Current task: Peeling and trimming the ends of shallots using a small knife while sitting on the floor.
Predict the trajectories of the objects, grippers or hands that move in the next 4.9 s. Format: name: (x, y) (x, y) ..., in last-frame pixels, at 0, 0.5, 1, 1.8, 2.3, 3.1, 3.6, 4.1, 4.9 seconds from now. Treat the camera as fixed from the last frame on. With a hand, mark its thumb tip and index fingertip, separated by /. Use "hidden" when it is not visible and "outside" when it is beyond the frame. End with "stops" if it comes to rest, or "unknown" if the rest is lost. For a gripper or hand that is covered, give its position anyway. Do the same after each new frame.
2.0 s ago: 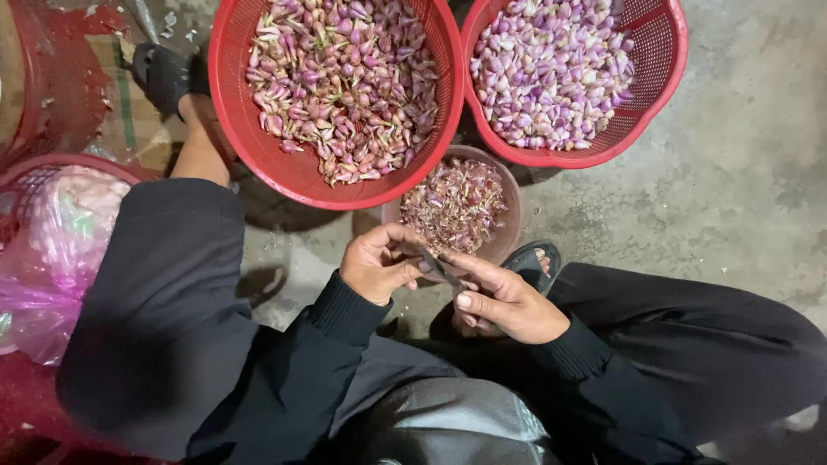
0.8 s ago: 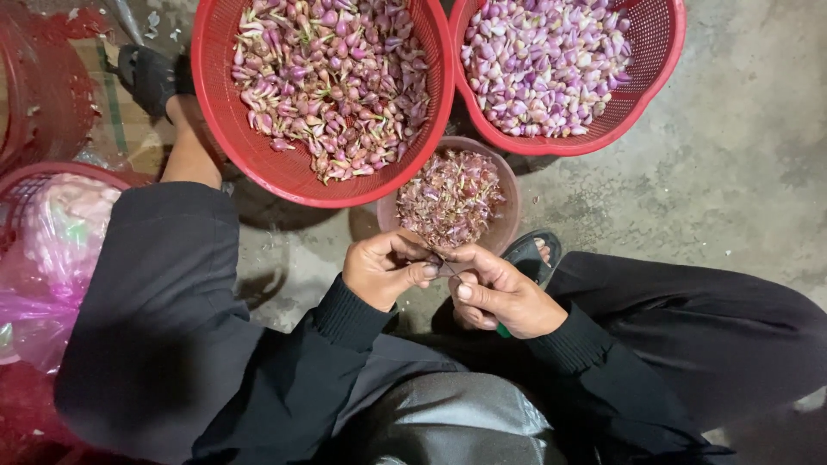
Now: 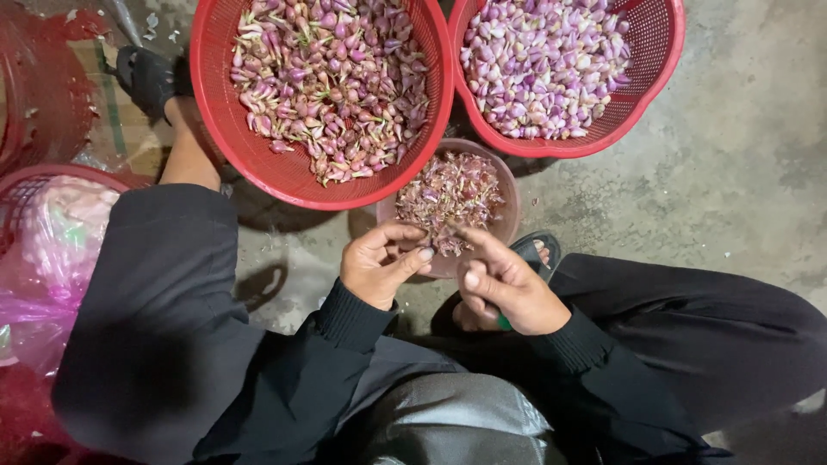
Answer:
small knife with green handle: (470, 274) (465, 276) (469, 276) (466, 274) (462, 276) (470, 266) (466, 273) (469, 268) (474, 249)
small purple shallot: (426, 247) (441, 256) (432, 250) (433, 246) (431, 251) (435, 246) (434, 249) (423, 241) hidden
left hand: (428, 253)/(417, 235) (446, 262)/(439, 259) (432, 256)/(423, 243) (433, 253)/(423, 238) (429, 253)/(419, 241) (428, 251)/(429, 229) (433, 258)/(422, 237) (421, 246)/(419, 230) (416, 102)/(397, 61)
right hand: (467, 274)/(452, 228) (461, 278)/(443, 244) (469, 282)/(448, 238) (464, 278)/(448, 240) (461, 287)/(441, 246) (466, 270)/(454, 230) (465, 283)/(449, 239) (465, 274)/(452, 234) (469, 239)/(468, 197)

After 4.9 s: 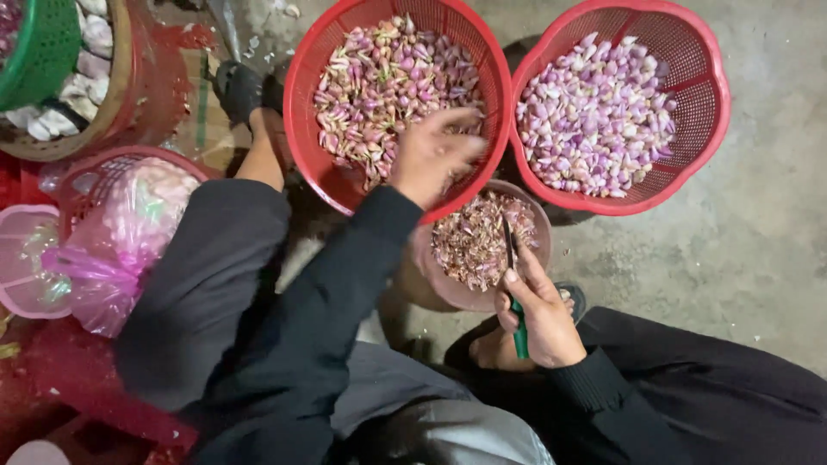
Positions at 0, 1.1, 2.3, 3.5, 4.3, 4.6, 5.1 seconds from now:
small knife with green handle: (513, 284) (507, 303) (495, 312) (497, 317) (498, 313) (501, 313) (507, 306)
small purple shallot: hidden (448, 188) (462, 286) (460, 285) (471, 293) (475, 294) (477, 281)
left hand: (481, 145)/(468, 109) (448, 195)/(450, 172) (464, 299)/(455, 275) (463, 297)/(452, 275) (479, 302)/(466, 289) (485, 304)/(469, 286) (473, 287)/(469, 272)
right hand: (510, 274)/(513, 235) (496, 291)/(491, 251) (490, 327)/(476, 277) (492, 333)/(481, 279) (491, 320)/(481, 293) (493, 318)/(487, 293) (504, 307)/(500, 283)

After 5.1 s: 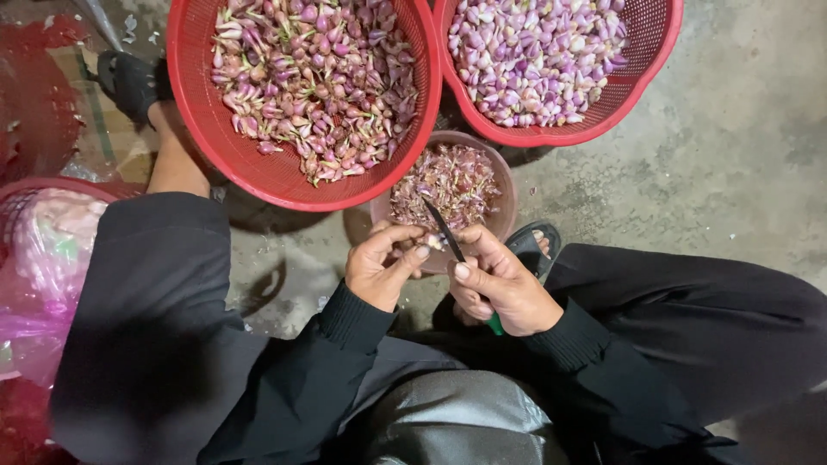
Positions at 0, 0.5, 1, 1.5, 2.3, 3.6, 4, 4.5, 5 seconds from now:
right hand: (459, 266)/(451, 241) (467, 250)/(452, 217) (454, 284)/(431, 240) (451, 277)/(433, 248) (456, 281)/(432, 232) (457, 288)/(435, 233) (461, 270)/(439, 229) (457, 282)/(434, 240) (458, 286)/(440, 217)

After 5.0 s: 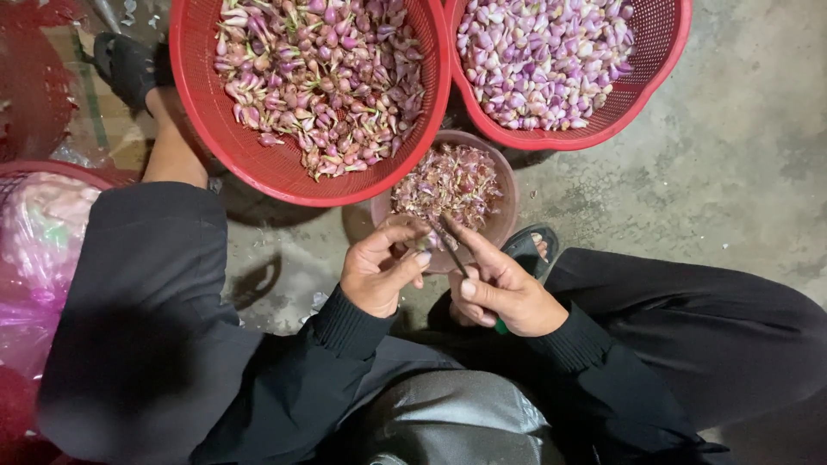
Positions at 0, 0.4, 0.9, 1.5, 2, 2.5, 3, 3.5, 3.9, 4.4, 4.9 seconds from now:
small knife with green handle: (465, 274) (461, 272) (468, 264) (463, 268) (475, 252) (472, 278) (465, 264) (468, 261) (469, 260) (476, 249) (463, 263)
small purple shallot: hidden hidden hidden hidden hidden hidden hidden (391, 187) (419, 256) (420, 256) (418, 249)
left hand: (429, 257)/(423, 228) (417, 250)/(413, 225) (419, 251)/(416, 233) (429, 256)/(415, 228) (430, 172)/(424, 160) (301, 67)/(297, 50) (300, 72)/(287, 57) (397, 195)/(394, 174) (425, 269)/(423, 247) (426, 267)/(430, 244) (425, 255)/(426, 240)
right hand: (462, 288)/(446, 219) (458, 279)/(439, 236) (465, 269)/(453, 230) (457, 276)/(444, 226) (470, 236)/(462, 202) (454, 253)/(445, 214) (447, 255)/(445, 203) (449, 256)/(438, 229) (443, 267)/(442, 216) (459, 253)/(469, 196) (463, 265)/(449, 224)

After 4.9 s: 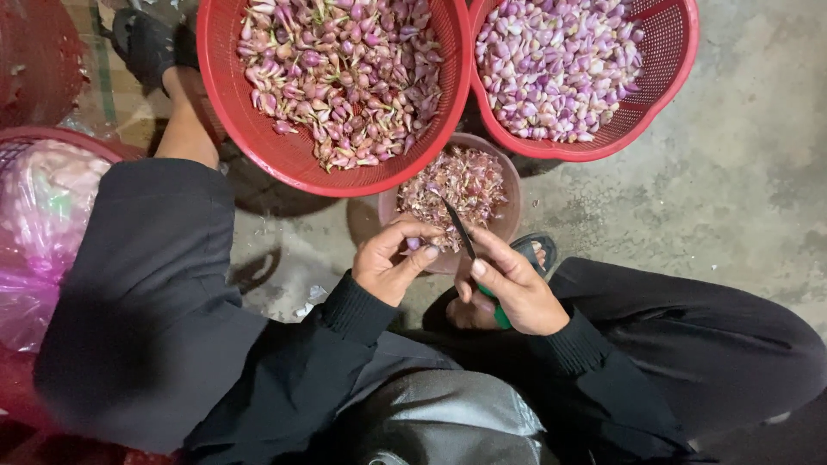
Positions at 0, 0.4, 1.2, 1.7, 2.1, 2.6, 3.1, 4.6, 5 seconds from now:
small knife with green handle: (474, 261) (463, 277) (472, 272) (472, 271) (473, 273) (469, 280) (469, 277) (468, 279) (476, 268)
right hand: (474, 263)/(463, 222) (463, 295)/(446, 243) (467, 276)/(459, 250) (468, 275)/(459, 246) (468, 282)/(455, 226) (464, 294)/(447, 237) (466, 289)/(451, 242) (463, 297)/(441, 251) (474, 276)/(458, 229)

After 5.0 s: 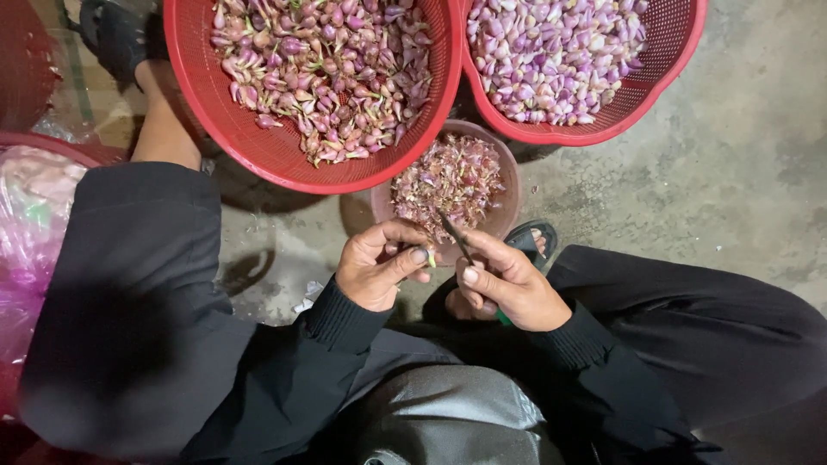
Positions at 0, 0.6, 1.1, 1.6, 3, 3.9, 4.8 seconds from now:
small knife with green handle: (470, 264) (465, 270) (466, 270) (474, 272) (484, 263) (457, 274) (455, 271)
small purple shallot: (390, 248) (389, 245) (393, 245) hidden hidden (411, 238) (416, 243)
left hand: (426, 251)/(422, 238) (430, 254)/(419, 237) (423, 252)/(419, 231) (421, 246)/(413, 230) (487, 124)/(493, 95) (419, 248)/(409, 218) (424, 247)/(412, 227)
right hand: (468, 272)/(450, 223) (463, 281)/(438, 245) (459, 281)/(436, 236) (465, 278)/(453, 220) (473, 237)/(463, 206) (451, 282)/(428, 227) (453, 288)/(435, 230)

